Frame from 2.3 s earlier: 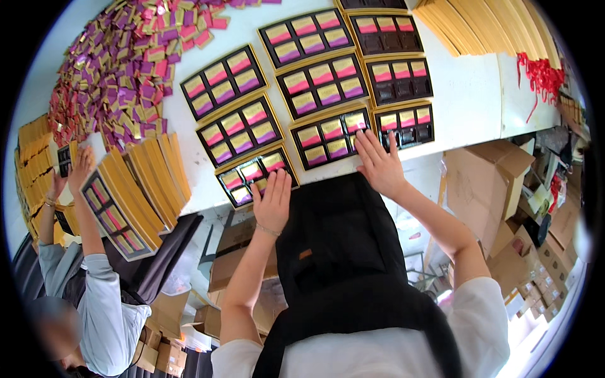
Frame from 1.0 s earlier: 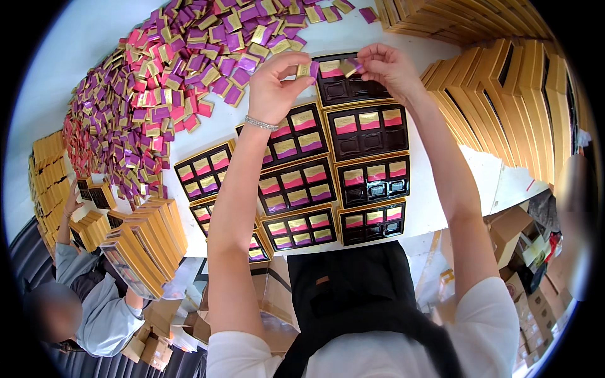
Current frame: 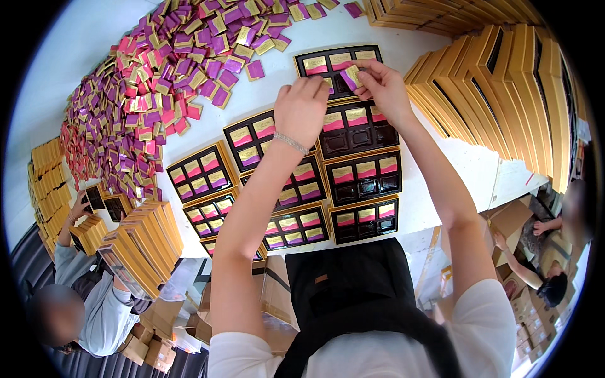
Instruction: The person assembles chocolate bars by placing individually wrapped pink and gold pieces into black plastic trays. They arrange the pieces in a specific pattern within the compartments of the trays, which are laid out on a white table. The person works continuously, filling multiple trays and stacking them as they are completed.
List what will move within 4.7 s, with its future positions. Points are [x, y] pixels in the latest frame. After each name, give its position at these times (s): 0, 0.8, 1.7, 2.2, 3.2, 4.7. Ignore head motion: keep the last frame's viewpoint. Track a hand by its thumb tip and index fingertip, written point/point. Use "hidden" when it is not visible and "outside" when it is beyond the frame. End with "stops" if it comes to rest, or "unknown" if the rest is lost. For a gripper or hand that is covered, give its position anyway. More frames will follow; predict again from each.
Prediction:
purple and gold wrapped chocolate: [254, 70] [257, 72] [331, 119] [333, 128] [336, 146] [336, 146]
left hand: [319, 97]/[323, 85] [264, 82]/[258, 61] [329, 125]/[335, 112] [348, 177]/[348, 144] [322, 19]/[323, 5] [360, 175]/[365, 143]
right hand: [358, 72]/[350, 66] [335, 88]/[329, 73] [383, 75]/[389, 77] [379, 103]/[371, 82] [361, 107]/[367, 84] [374, 164]/[378, 138]

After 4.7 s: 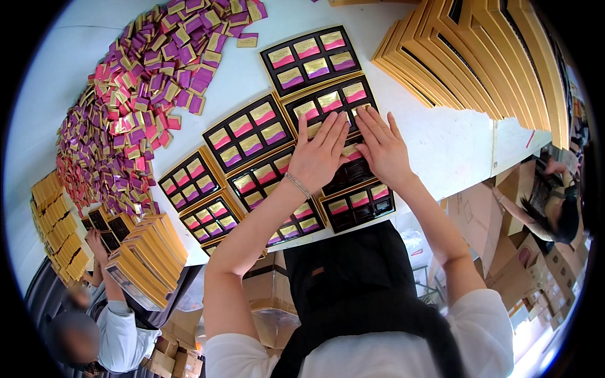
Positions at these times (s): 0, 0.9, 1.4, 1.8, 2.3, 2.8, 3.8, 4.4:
purple and gold wrapped chocolate: hidden [198, 102] [184, 101] [303, 120] [338, 179] stops
purple and gold wrapped chocolate: hidden hidden [281, 12] [347, 93] [358, 168] stops
purple and gold wrapped chocolate: hidden hidden hidden hidden hidden hidden [240, 37] [378, 157]
purple and gold wrapped chocolate: [248, 41] [248, 41] [248, 41] [248, 41] [248, 41] [248, 41] [210, 86] hidden
left hand: [347, 159]/[346, 125] [209, 101]/[188, 91] [204, 104]/[197, 100] [294, 118]/[291, 114] [337, 174]/[340, 164] [350, 217]/[343, 177] [199, 85]/[197, 81] [336, 217]/[350, 206]
right hand: [359, 145]/[359, 118] outside [283, 6]/outside [354, 85]/[351, 80] [367, 166]/[370, 163] [353, 203]/[358, 170] [249, 45]/[245, 36] [382, 151]/[387, 147]

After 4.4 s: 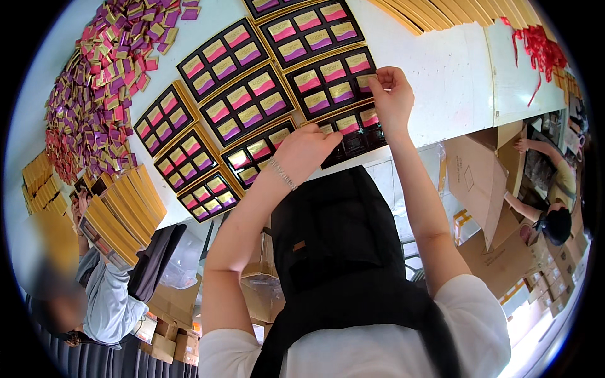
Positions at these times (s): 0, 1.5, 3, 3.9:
purple and gold wrapped chocolate: hidden [177, 35] [355, 134] hidden
purple and gold wrapped chocolate: hidden [191, 1] [372, 131] hidden
left hand: [322, 151]/[338, 138] [181, 40]/[169, 37] [356, 143]/[350, 132] [366, 142]/[365, 124]
right hand: [371, 79]/[376, 75] [198, 18]/[196, 5] [377, 135]/[369, 128] [382, 129]/[374, 107]

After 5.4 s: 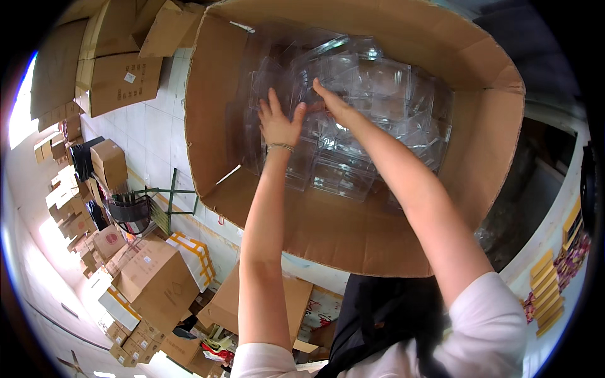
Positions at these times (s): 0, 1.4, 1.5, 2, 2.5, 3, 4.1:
stack of clear plastic lids: [304, 109] [403, 109] [425, 115] [492, 347] [499, 333] [495, 330] [502, 325]
left hand: [303, 105]/[267, 91] [500, 177]/[544, 146] [529, 213]/[572, 192] outside [486, 354]/[480, 360] [498, 364]/[502, 360] [474, 336]/[474, 332]
right hand: [312, 81]/[311, 92] [521, 150]/[462, 92] [545, 189]/[499, 114] outside/[490, 363] [477, 355]/[489, 348] [479, 345]/[486, 332] [453, 361]/[450, 357]

